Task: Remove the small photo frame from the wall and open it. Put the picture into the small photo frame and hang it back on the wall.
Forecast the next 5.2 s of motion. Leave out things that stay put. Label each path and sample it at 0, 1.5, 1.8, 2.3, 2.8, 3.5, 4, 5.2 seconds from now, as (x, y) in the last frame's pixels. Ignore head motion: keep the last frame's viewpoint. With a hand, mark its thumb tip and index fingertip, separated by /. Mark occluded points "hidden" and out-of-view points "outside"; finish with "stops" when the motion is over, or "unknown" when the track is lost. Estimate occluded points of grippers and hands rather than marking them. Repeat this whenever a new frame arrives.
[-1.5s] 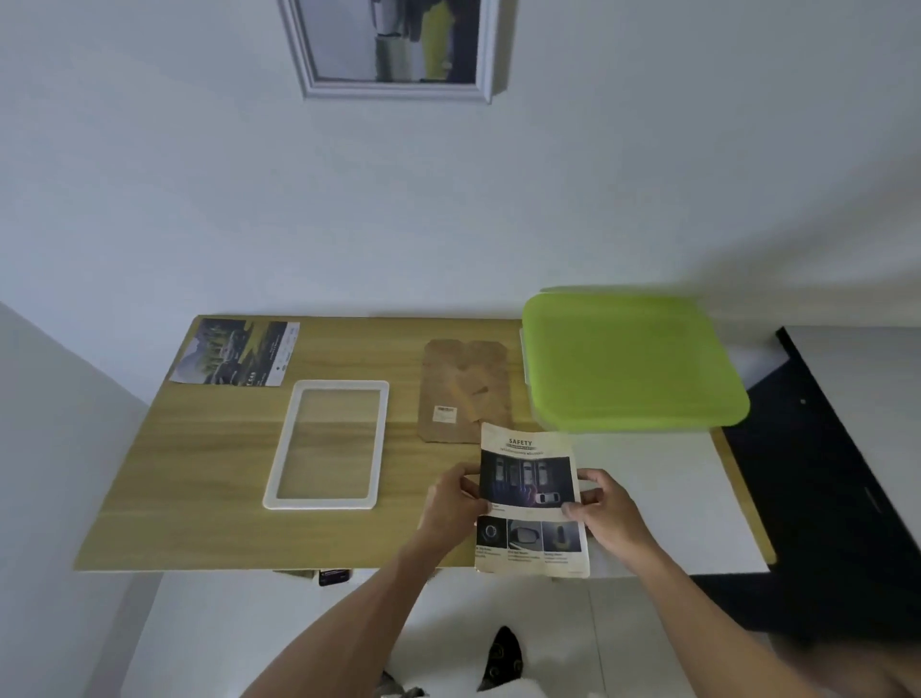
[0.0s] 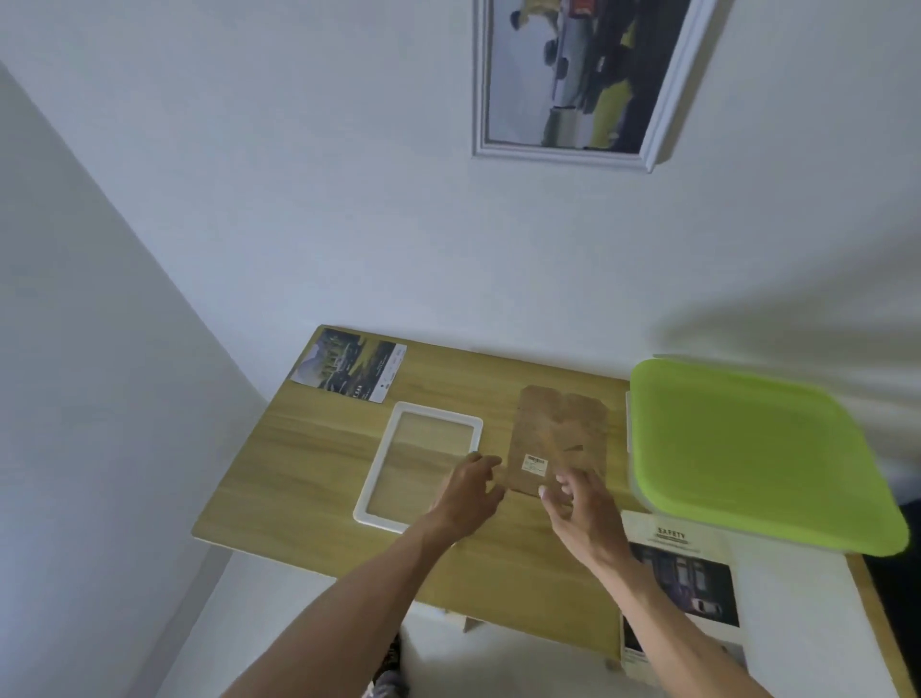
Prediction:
car picture print: (348, 364) (334, 361) (325, 361) (345, 344) (437, 389) (412, 460) (406, 460) (415, 467)
left hand: (502, 487)/(500, 460) (318, 409)/(312, 398) (318, 390)/(309, 403) (332, 325)/(321, 323) (401, 412)/(402, 371) (379, 466)/(390, 429) (382, 470)/(389, 439) (525, 452)/(510, 437)
right hand: (543, 490)/(551, 475) (347, 405)/(355, 398) (351, 407)/(346, 391) (408, 357)/(400, 361) (485, 397)/(493, 374) (467, 478)/(467, 460) (457, 485)/(463, 461) (577, 475)/(604, 456)

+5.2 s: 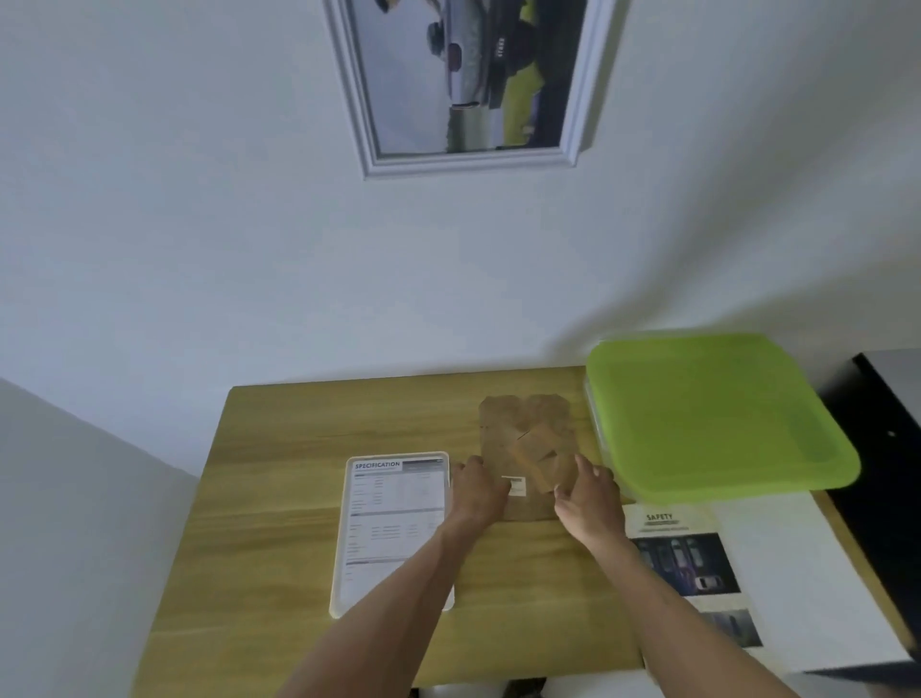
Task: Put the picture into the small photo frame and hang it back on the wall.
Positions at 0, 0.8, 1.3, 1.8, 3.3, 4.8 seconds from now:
small white photo frame: (393, 531) (393, 531) (393, 531) (393, 531) (393, 531) (410, 475)
brown backing board: (528, 455) (448, 462) (404, 522) (404, 530) (406, 534) (421, 466)
left hand: (504, 481)/(483, 465) (391, 492)/(393, 468) (337, 571)/(341, 533) (340, 580)/(342, 566) (349, 588)/(374, 473) (356, 513)/(357, 486)
right hand: (560, 488)/(581, 458) (481, 503)/(495, 475) (443, 574)/(453, 534) (443, 585)/(447, 555) (438, 576)/(435, 483) (462, 512)/(475, 483)

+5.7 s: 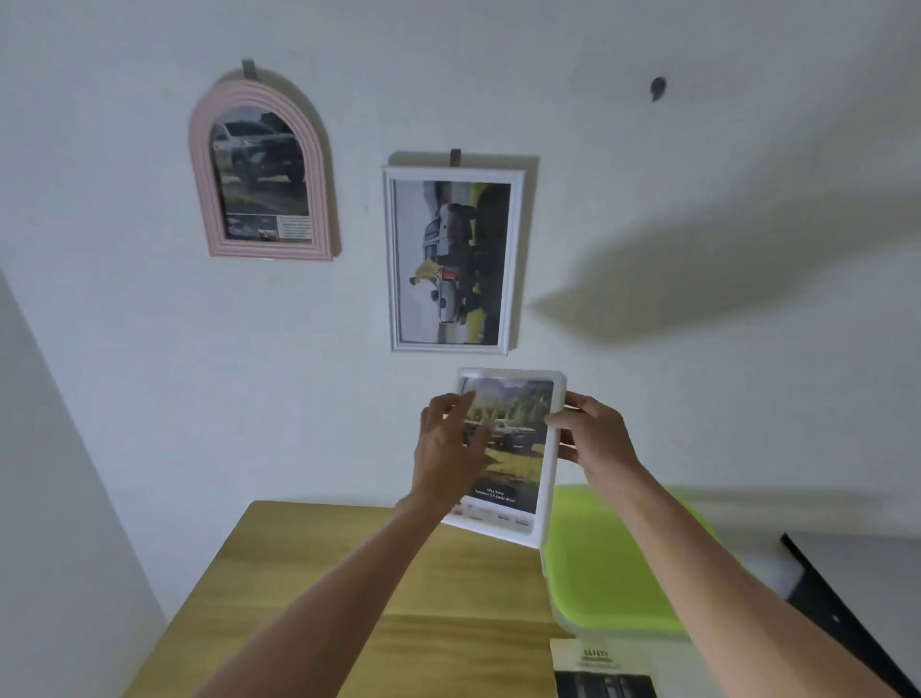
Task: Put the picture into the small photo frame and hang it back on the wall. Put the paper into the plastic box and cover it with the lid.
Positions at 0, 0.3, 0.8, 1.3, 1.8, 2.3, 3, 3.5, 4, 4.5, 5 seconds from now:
car picture print: (505, 449) (566, 389) (645, 238) (646, 179) (639, 183) (635, 183) (639, 183) (638, 183) (643, 183) (641, 176) hidden
small white photo frame: (504, 455) (566, 390) (646, 237) (647, 180) (640, 184) (635, 184) (639, 184) stops
left hand: (489, 425)/(475, 394) (522, 347)/(525, 335) (603, 199)/(602, 193) (607, 139)/(607, 126) (601, 148)/(595, 142) (602, 148)/(589, 137) (600, 165)/(594, 147) (601, 161)/(599, 140) (608, 171)/(585, 139) (613, 341)/(601, 325) (587, 544)/(546, 536)
right hand: (552, 426)/(549, 402) (630, 362)/(629, 333) (699, 211)/(717, 172) (697, 151)/(715, 120) (693, 158)/(705, 135) (685, 165)/(700, 144) (690, 197)/(702, 179) (689, 202)/(695, 188) (695, 209)/(709, 192) (682, 345)/(691, 339) (703, 540)/(723, 532)

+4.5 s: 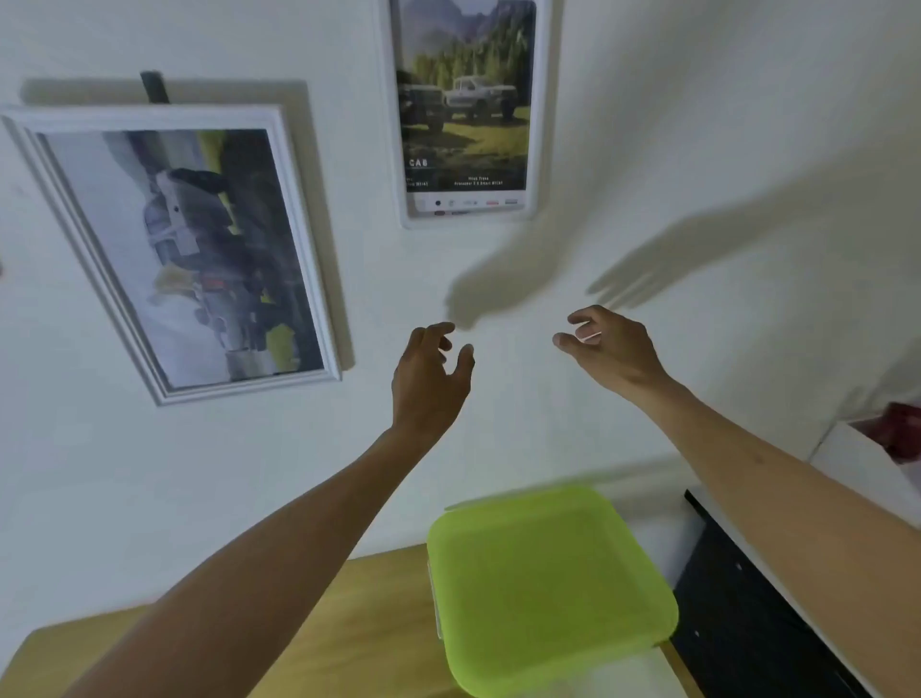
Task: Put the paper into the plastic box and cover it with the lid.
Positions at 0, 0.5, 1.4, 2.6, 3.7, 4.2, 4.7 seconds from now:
green plastic lid: (547, 587) (556, 578) (558, 573) (326, 652) (289, 694) stops
white paper sheet: (626, 679) (626, 679) (626, 679) (626, 679) (626, 679) (626, 679) outside
left hand: (467, 345)/(451, 324) (482, 592)/(435, 589) (503, 643)/(460, 627) outside outside outside outside
right hand: (556, 336)/(568, 323) (610, 547)/(631, 526) (589, 529)/(608, 513) (424, 623)/(423, 589) (394, 664)/(382, 618) (623, 688)/(607, 684) outside

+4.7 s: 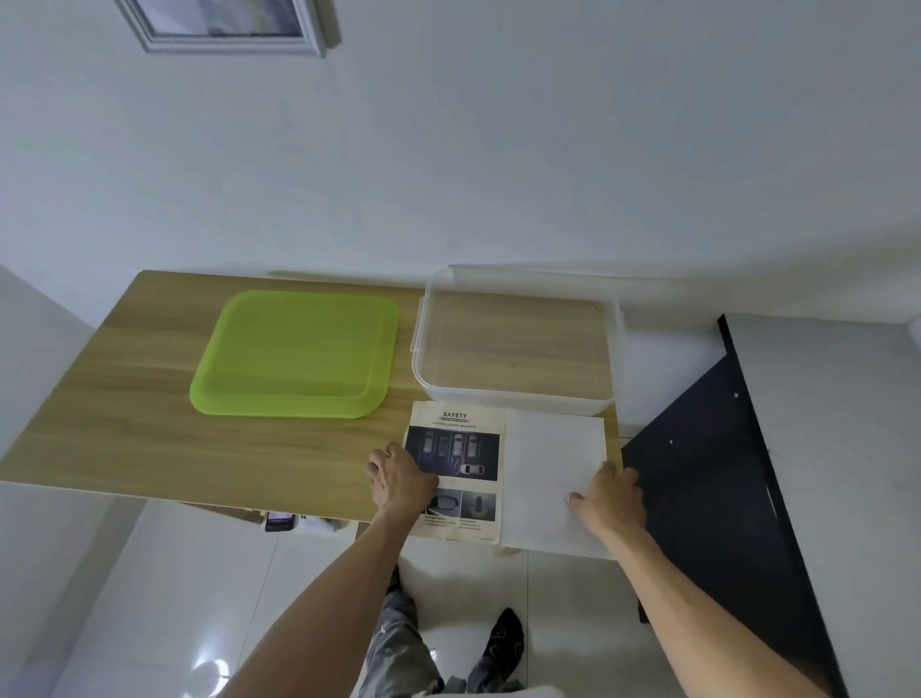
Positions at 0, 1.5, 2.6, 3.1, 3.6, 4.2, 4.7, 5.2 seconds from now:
cream safety leaflet: (453, 471) (412, 454) (484, 339) (480, 348) stops
green plastic lid: (298, 354) (298, 354) (298, 354) (298, 354) (298, 354) (298, 354) (297, 356) (337, 326)
white paper sheet: (547, 482) (532, 464) (558, 349) stops
left hand: (430, 484)/(399, 461) (360, 484)/(366, 438) (449, 343)/(452, 316) (490, 352)/(475, 316) (498, 353)/(483, 325) (271, 334)/(235, 320) (223, 360)/(200, 375) (254, 328)/(241, 336)
right hand: (571, 493)/(603, 478) (561, 489)/(578, 462) (588, 349)/(595, 329) (554, 345)/(554, 310) (529, 357)/(534, 330) (355, 338)/(370, 314) (362, 356)/(386, 352) (411, 326)/(419, 324)

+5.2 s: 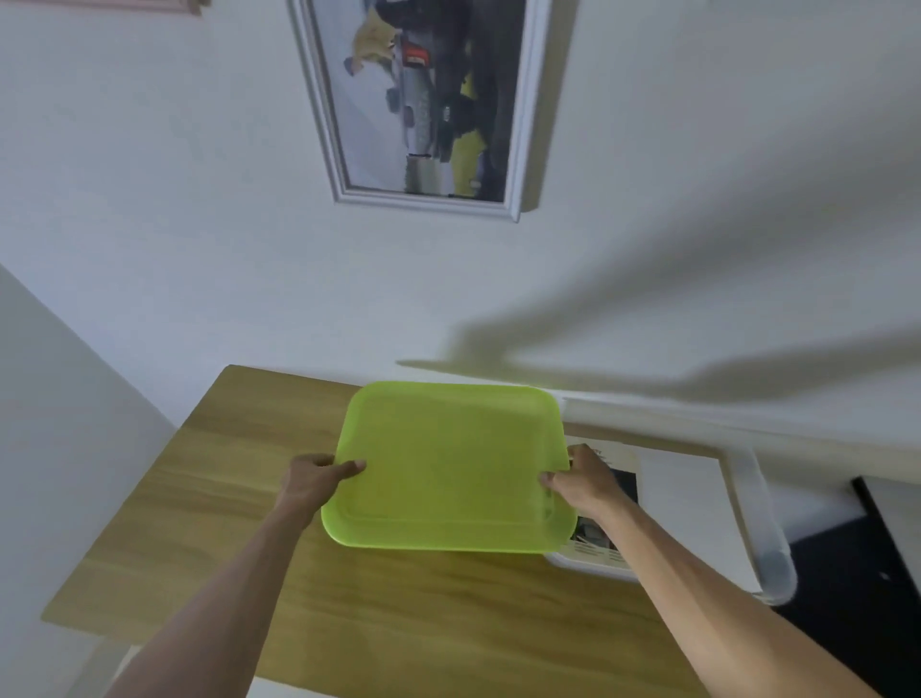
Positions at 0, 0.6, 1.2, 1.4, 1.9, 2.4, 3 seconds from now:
green plastic lid: (452, 466) (663, 495) (658, 496) (653, 500) (650, 507) (651, 505) (649, 496)
left hand: (368, 468)/(346, 470) (584, 479)/(557, 491) (585, 483)/(555, 488) (578, 489)/(545, 491) (569, 489)/(546, 436) (601, 492)/(569, 449) (598, 482)/(567, 440)
right hand: (540, 480)/(546, 475) (767, 522)/(782, 501) (756, 525)/(769, 524) (746, 525)/(760, 526) (743, 528)/(749, 472) (713, 512)/(713, 475) (708, 505)/(712, 469)

